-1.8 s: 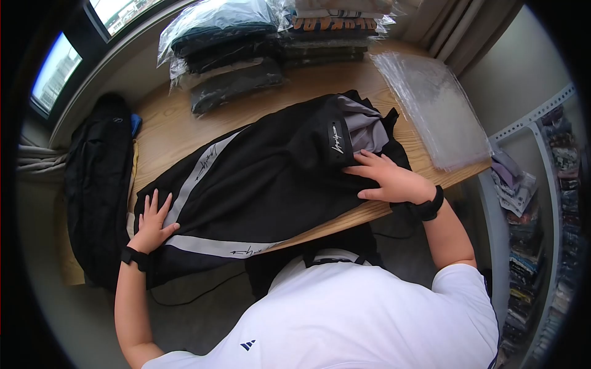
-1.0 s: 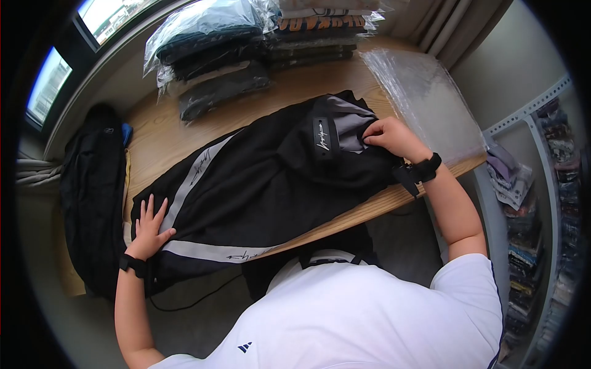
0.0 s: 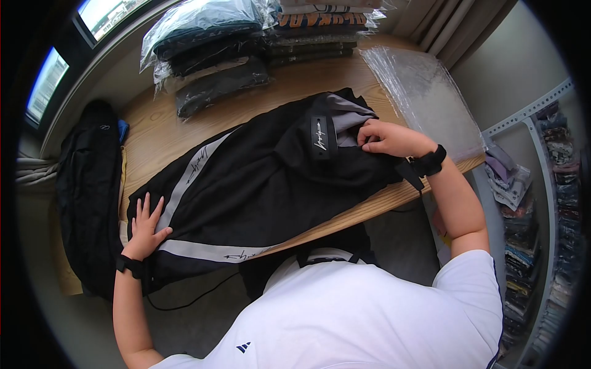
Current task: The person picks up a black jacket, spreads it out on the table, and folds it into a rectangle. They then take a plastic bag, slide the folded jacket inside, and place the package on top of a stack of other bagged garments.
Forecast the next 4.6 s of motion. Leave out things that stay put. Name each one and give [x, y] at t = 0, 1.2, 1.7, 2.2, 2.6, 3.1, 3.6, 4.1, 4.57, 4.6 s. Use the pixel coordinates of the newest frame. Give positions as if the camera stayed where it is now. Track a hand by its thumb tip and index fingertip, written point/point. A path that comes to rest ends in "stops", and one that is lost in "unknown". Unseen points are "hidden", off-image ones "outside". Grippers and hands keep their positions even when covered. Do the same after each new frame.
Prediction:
black jacket with grey stripes: [266, 183] [258, 183] [232, 198] [230, 198] [225, 199] [279, 168] [286, 161] [292, 167] [293, 163] [293, 163]
right hand: [365, 149]/[363, 146] [334, 170]/[314, 149] [307, 198]/[291, 168] [220, 235]/[203, 205] unknown

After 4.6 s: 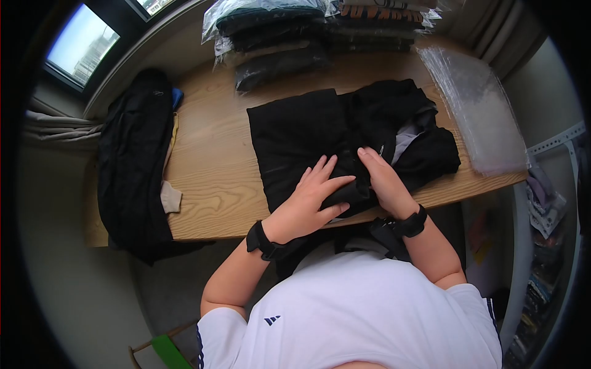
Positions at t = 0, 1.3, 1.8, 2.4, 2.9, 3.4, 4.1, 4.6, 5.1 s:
black jacket with grey stripes: [346, 148] [316, 163] [361, 136] [360, 141] [359, 147] [349, 145] [421, 147] [351, 146] [383, 119]
left hand: [344, 210]/[353, 180] [277, 174]/[262, 142] [380, 171]/[382, 130] [372, 178]/[371, 131] [375, 186]/[379, 143] [323, 125]/[323, 110] [379, 193]/[395, 155] [328, 220]/[350, 186] [335, 214]/[367, 190]
right hand: [356, 155]/[349, 155] [318, 186]/[319, 154] [365, 165]/[353, 143] [387, 184]/[376, 166] [368, 206]/[363, 206] [399, 177]/[389, 152] [410, 162]/[410, 128] [412, 153]/[404, 127] [464, 128]/[468, 117]

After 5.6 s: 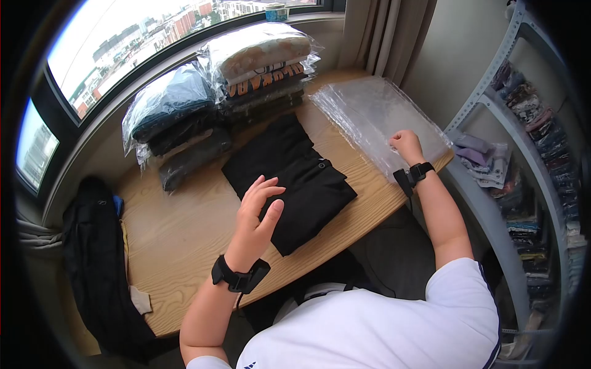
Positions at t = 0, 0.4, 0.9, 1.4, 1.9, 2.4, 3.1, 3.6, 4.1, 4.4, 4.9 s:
black jacket with grey stripes: [290, 181] [290, 181] [290, 181] [282, 185] [289, 192] [311, 208] [272, 279] [244, 263] [238, 264] [231, 266] [226, 270]
clear plastic bag: [383, 125] [374, 132] [228, 204] [178, 259] [171, 264] [174, 262] [173, 263] [160, 275] [160, 267] stops
left hand: [281, 204]/[283, 190] [292, 214]/[292, 184] [206, 255]/[198, 232] [155, 302]/[147, 290] [189, 316]/[172, 298] [231, 311]/[213, 293] [213, 309]/[198, 285] [213, 316]/[200, 290] [205, 312]/[204, 317] [201, 312]/[201, 316] [197, 309]/[196, 311]
right hand: [390, 142]/[392, 144] [360, 158]/[359, 158] [265, 270]/[256, 258] [293, 164]/[308, 154] [316, 177]/[313, 181] [352, 209]/[332, 212] [300, 265]/[287, 267] [268, 250]/[257, 262] [269, 254]/[265, 260] [261, 253]/[252, 262] [255, 251]/[243, 263]

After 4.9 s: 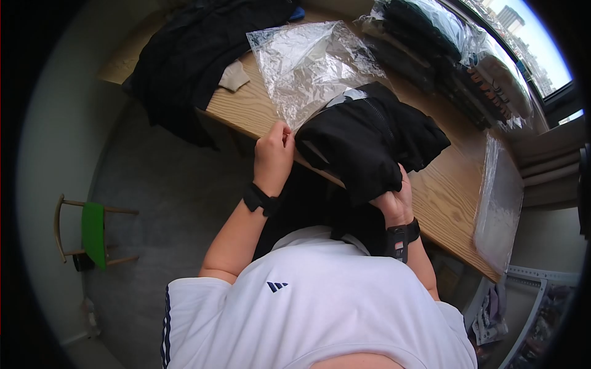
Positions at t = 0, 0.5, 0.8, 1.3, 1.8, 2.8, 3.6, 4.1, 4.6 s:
black jacket with grey stripes: [369, 140] [363, 142] [361, 137] [369, 133] [362, 121] [323, 115] [316, 101] [317, 98] [309, 95]
clear plastic bag: [316, 76] [310, 72] [308, 71] [301, 75] [297, 73] [292, 67] [296, 68] [297, 64] [292, 57]
left hand: [291, 133]/[288, 132] [287, 131]/[284, 131] [286, 134]/[283, 132] [292, 136]/[289, 133] [295, 139]/[292, 137] [266, 140]/[264, 135] [356, 163]/[339, 133] [347, 145]/[334, 125] [346, 151]/[329, 129]
right hand: [394, 158]/[378, 153] [427, 177]/[439, 154] [306, 175]/[304, 129] [332, 156]/[318, 131] [305, 155]/[302, 128] [337, 154]/[326, 119] [338, 121]/[332, 106] [336, 124]/[328, 105] [339, 123]/[308, 96]

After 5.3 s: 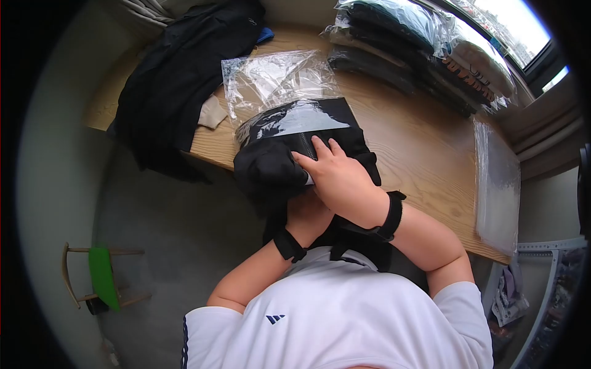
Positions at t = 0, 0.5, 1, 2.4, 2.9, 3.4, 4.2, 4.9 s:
black jacket with grey stripes: [307, 152] [306, 148] [301, 134] [310, 141] [301, 135] [293, 124] [285, 103] [387, 151]
clear plastic bag: [291, 111] [289, 109] [288, 113] [287, 116] [287, 123] [282, 118] [285, 126] [380, 185]
left hand: [337, 197]/[330, 194] [344, 202]/[343, 192] [342, 195]/[339, 175] [253, 167]/[259, 183] [339, 218]/[334, 196] [345, 208]/[330, 177] [333, 233]/[331, 198] [239, 211]/[244, 214]
right hand: [321, 178]/[298, 152] [317, 182]/[295, 160] [306, 162]/[289, 143] [298, 187]/[284, 159] [305, 180]/[276, 157] [296, 159]/[265, 147] [275, 137]/[246, 112] [324, 190]/[330, 191]

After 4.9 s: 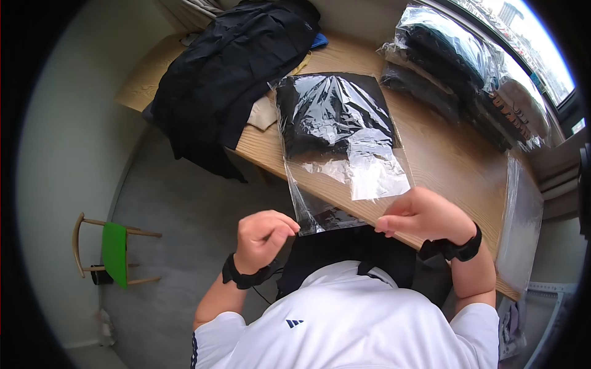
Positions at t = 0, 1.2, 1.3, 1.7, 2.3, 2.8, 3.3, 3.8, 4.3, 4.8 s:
black jacket with grey stripes: [334, 115] [334, 115] [334, 115] [334, 115] [437, 185] [431, 190] [424, 186] [412, 183] stops
clear plastic bag: [344, 149] [344, 149] [344, 149] [426, 211] [432, 189] [426, 193] [422, 189] [411, 185] stops
left hand: [291, 223]/[294, 226] [373, 178]/[365, 179] [369, 188]/[376, 174] [363, 218]/[378, 216] [367, 193]/[365, 206] [363, 189]/[364, 205] [354, 193]/[355, 201] [408, 219]/[425, 183] [405, 220]/[417, 184] unknown
right hand: [380, 214]/[382, 215] [463, 270]/[472, 259] [463, 272]/[480, 256] [455, 260]/[452, 244] [467, 245]/[456, 249] [477, 244]/[470, 244] [432, 216]/[448, 195] [427, 211]/[439, 184] [420, 212]/[431, 186] unknown

